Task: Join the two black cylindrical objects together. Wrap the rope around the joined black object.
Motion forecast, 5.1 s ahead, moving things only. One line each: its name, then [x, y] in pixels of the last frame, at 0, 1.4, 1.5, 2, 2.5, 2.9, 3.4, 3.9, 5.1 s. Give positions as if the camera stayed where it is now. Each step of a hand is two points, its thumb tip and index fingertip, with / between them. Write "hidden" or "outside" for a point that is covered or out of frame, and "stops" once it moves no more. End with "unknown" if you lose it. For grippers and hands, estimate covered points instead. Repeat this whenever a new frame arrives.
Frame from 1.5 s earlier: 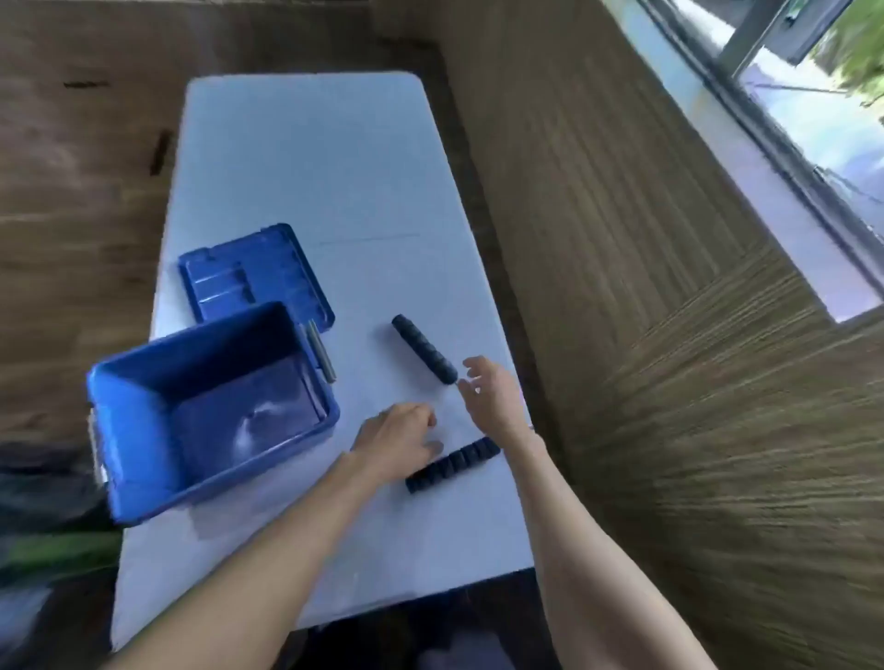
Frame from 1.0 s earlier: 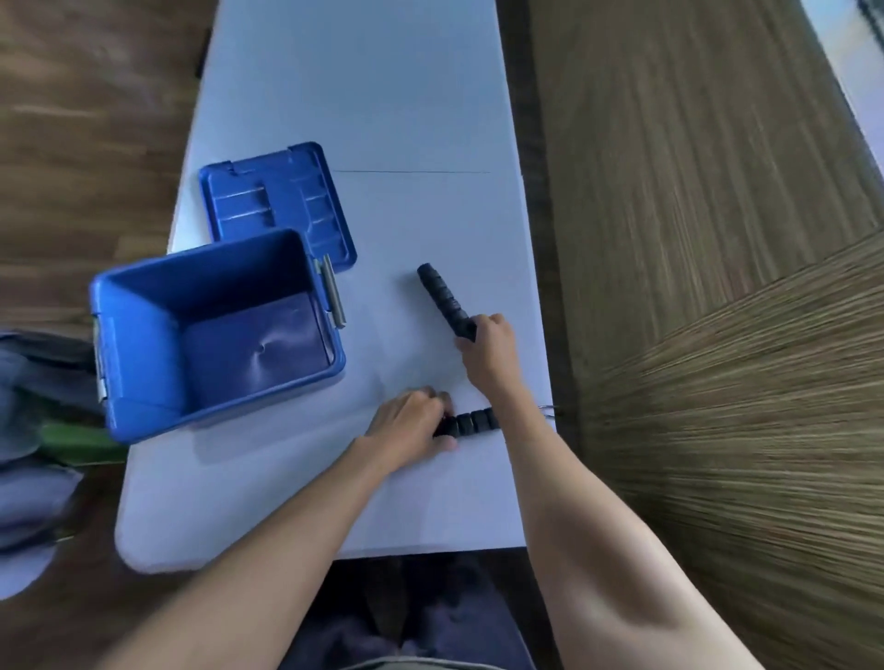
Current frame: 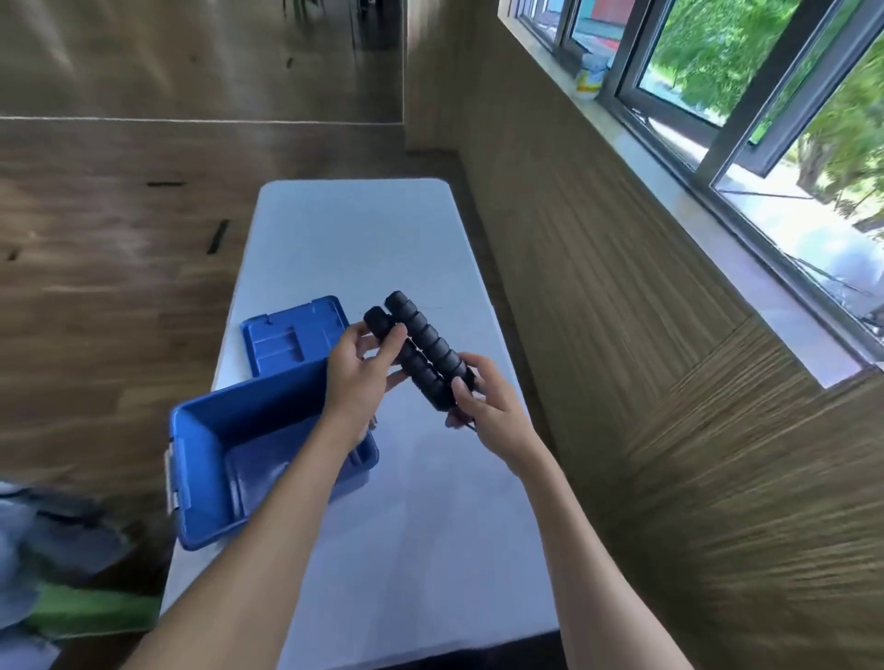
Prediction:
black jump rope with two ribbed handles: [421, 352] [389, 386] [372, 374] [339, 349] [302, 319] [288, 324] [302, 344] [320, 359] [382, 380]
left hand: [401, 330]/[391, 329] [406, 414]/[382, 394] [403, 400]/[386, 385] [359, 320]/[378, 341] [321, 281]/[336, 292] [330, 300]/[318, 312] [330, 308]/[356, 312] [335, 318]/[378, 307] [375, 393]/[375, 363]
right hand: [457, 384]/[451, 365] [420, 357]/[419, 357] [428, 341]/[425, 338] [424, 349]/[414, 361] [363, 379]/[370, 421] [382, 408]/[367, 401] [361, 367]/[349, 398] [378, 353]/[367, 399] [409, 339]/[434, 388]

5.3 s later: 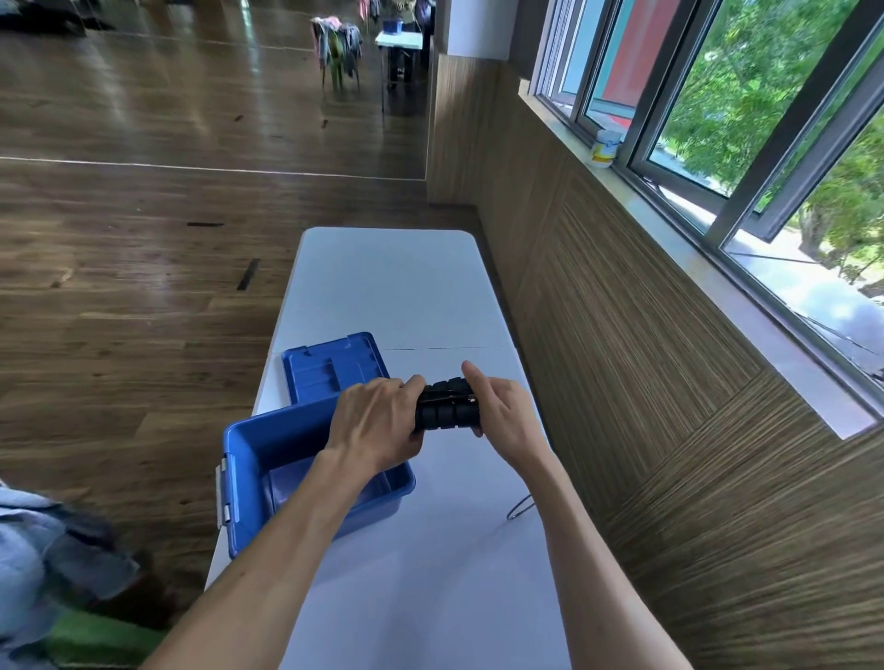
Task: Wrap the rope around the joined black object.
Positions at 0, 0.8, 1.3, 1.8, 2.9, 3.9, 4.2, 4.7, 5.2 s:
black jump rope with two ribbed handles: [432, 405] [398, 364] [440, 453] [397, 392] [440, 437] [401, 397] [402, 392] [411, 404] [443, 441]
left hand: [410, 417]/[411, 400] [416, 380]/[393, 395] [407, 444]/[422, 445] [366, 409]/[368, 402] [402, 428]/[412, 427] [368, 405]/[377, 392] [374, 404]/[376, 386] [391, 414]/[402, 406] [409, 426]/[427, 425]
right hand: [464, 364]/[461, 415] [446, 392]/[437, 435] [445, 428]/[472, 418] [423, 409]/[430, 442] [460, 410]/[478, 422] [436, 400]/[419, 422] [424, 398]/[420, 431] [428, 439]/[446, 455] [469, 418]/[470, 417]

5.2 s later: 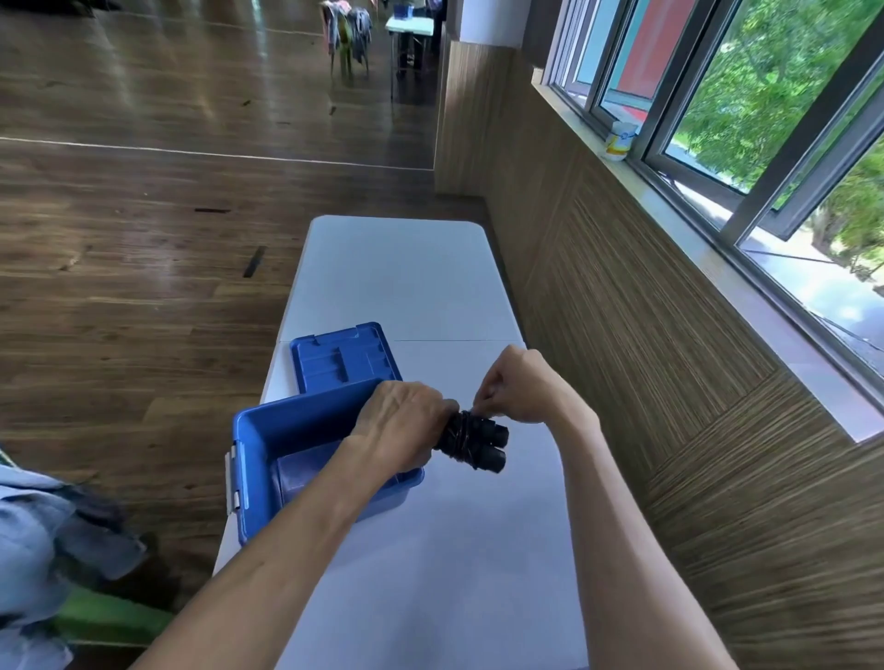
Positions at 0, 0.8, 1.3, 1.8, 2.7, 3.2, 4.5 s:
black jump rope with two ribbed handles: [454, 434] [414, 376] [420, 377] [446, 434] [421, 381] [420, 370] [427, 367]
left hand: [420, 417]/[438, 417] [385, 388]/[386, 368] [393, 384]/[399, 369] [416, 427]/[433, 420] [388, 385]/[393, 376] [399, 392]/[395, 373] [429, 350]/[405, 354]
right hand: [481, 411]/[482, 410] [439, 386]/[431, 410] [438, 408]/[451, 447] [493, 426]/[473, 431] [447, 380]/[450, 401] [434, 391]/[440, 381] [452, 345]/[450, 360]

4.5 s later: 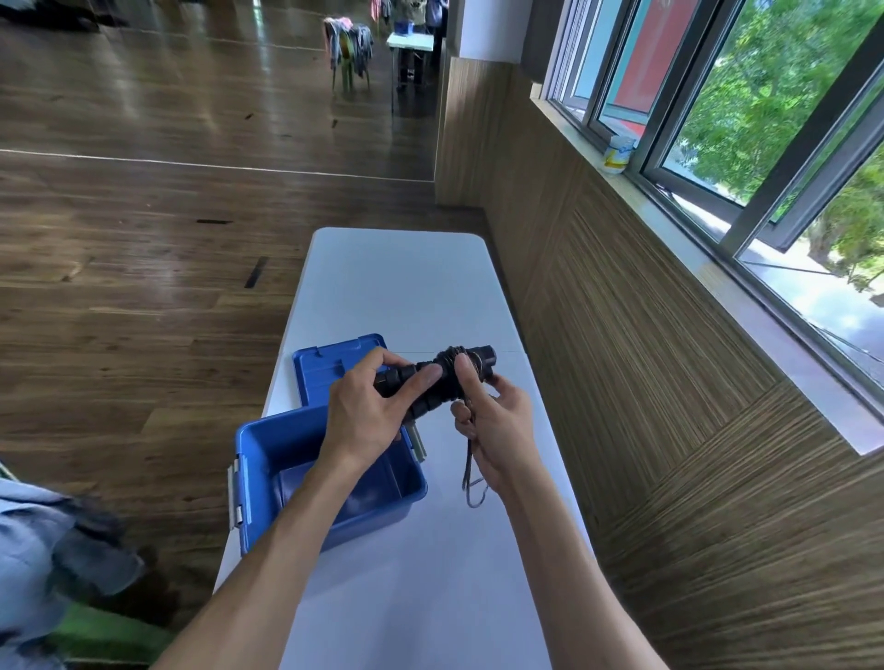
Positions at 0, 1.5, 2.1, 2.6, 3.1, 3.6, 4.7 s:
black jump rope with two ribbed handles: [432, 381] [428, 403] [436, 459] [412, 383] [425, 412] [441, 468] [411, 395]
left hand: [435, 364]/[411, 369] [411, 356]/[398, 398] [433, 412]/[407, 441] [387, 349]/[375, 397] [410, 366]/[396, 403] [433, 418]/[403, 448] [370, 369]/[363, 410]
right hand: [457, 360]/[455, 374] [438, 445]/[449, 450] [458, 414]/[477, 424] [419, 401]/[409, 431] [419, 452]/[431, 457] [451, 440]/[464, 433] [400, 440]/[395, 483]

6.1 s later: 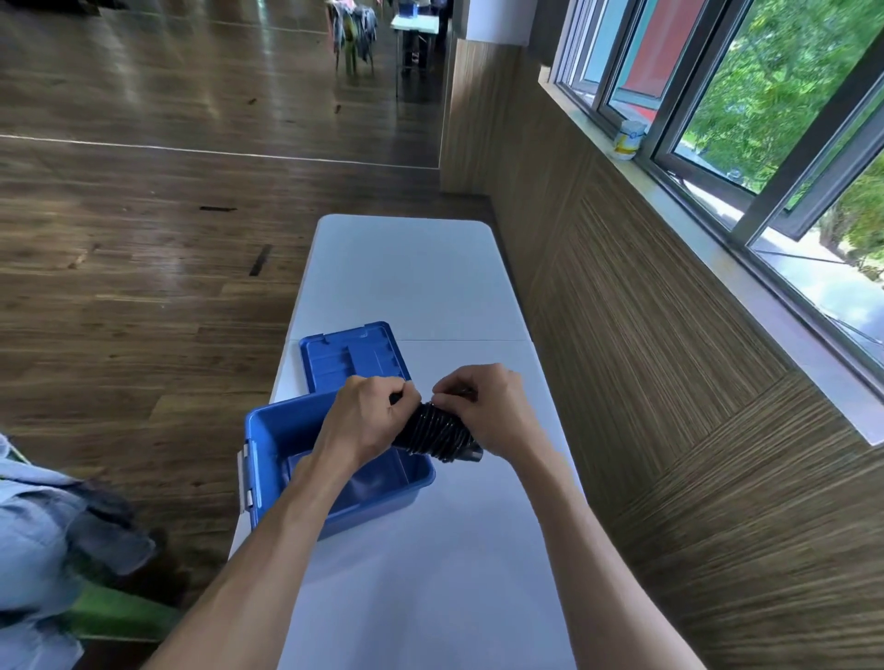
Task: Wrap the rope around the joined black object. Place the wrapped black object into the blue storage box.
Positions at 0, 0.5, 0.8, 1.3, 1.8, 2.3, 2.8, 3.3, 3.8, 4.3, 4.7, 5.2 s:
black jump rope with two ribbed handles: [428, 430] [399, 419] [391, 419] [361, 422] [318, 460] [306, 479] stops
left hand: [412, 380]/[393, 418] [382, 382]/[372, 419] [376, 360]/[360, 409] [267, 434]/[238, 417] [263, 464]/[250, 452] [266, 460]/[256, 447] [266, 459]/[254, 446] [265, 456]/[255, 446] stops
right hand: [440, 397]/[439, 397] [399, 468]/[409, 396] [420, 453]/[408, 398] [340, 454]/[366, 454] [293, 458]/[324, 457] [294, 470]/[321, 479] [294, 489]/[331, 474] [288, 491]/[333, 474] [297, 488]/[339, 476] [305, 486]/[349, 473] [313, 479]/[346, 489] [313, 482]/[348, 476]

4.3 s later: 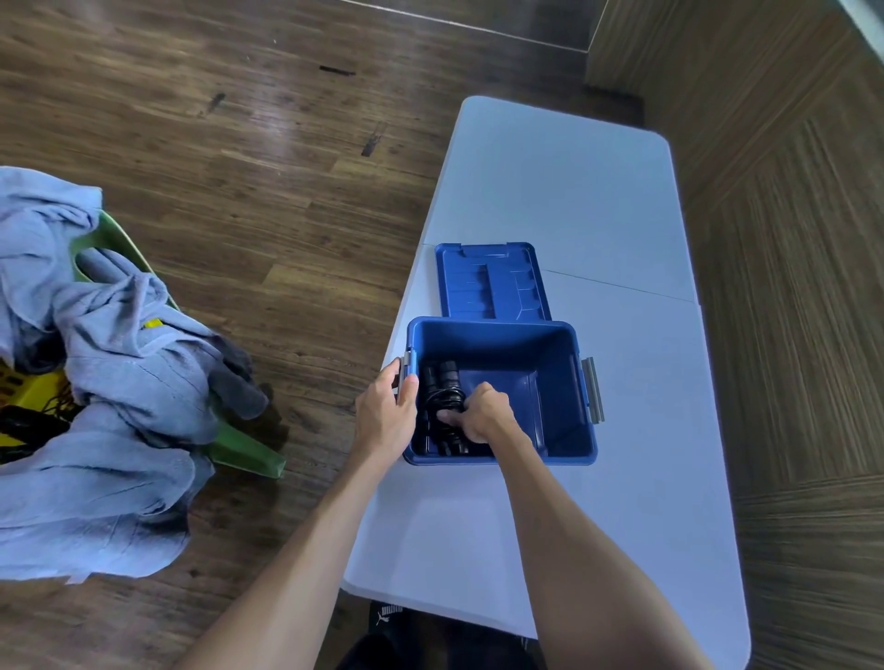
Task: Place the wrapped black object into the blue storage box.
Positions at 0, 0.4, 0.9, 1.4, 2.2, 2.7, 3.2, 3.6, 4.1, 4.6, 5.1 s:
black jump rope with two ribbed handles: [442, 407] [439, 407] [437, 407] [448, 402] [439, 403] [451, 398] [477, 373] [508, 398] [522, 410] [495, 356] [451, 328]
left hand: [411, 373]/[397, 359] [407, 374]/[396, 361] [407, 373]/[393, 360] [408, 364]/[394, 353] [413, 381]/[402, 354] [446, 414]/[445, 392] [478, 392]/[447, 372] [492, 409]/[510, 390] [547, 411]/[527, 410] [494, 351]/[488, 373] [453, 314]/[451, 342]
right hand: [435, 408]/[475, 405] [442, 403]/[468, 419] [442, 406]/[476, 409] [469, 407]/[482, 405] [435, 403]/[476, 407] [483, 386]/[478, 402] [497, 345]/[496, 364] [517, 316]/[521, 322] [518, 352]/[529, 355] [496, 360]/[488, 370] [481, 353]/[495, 380]

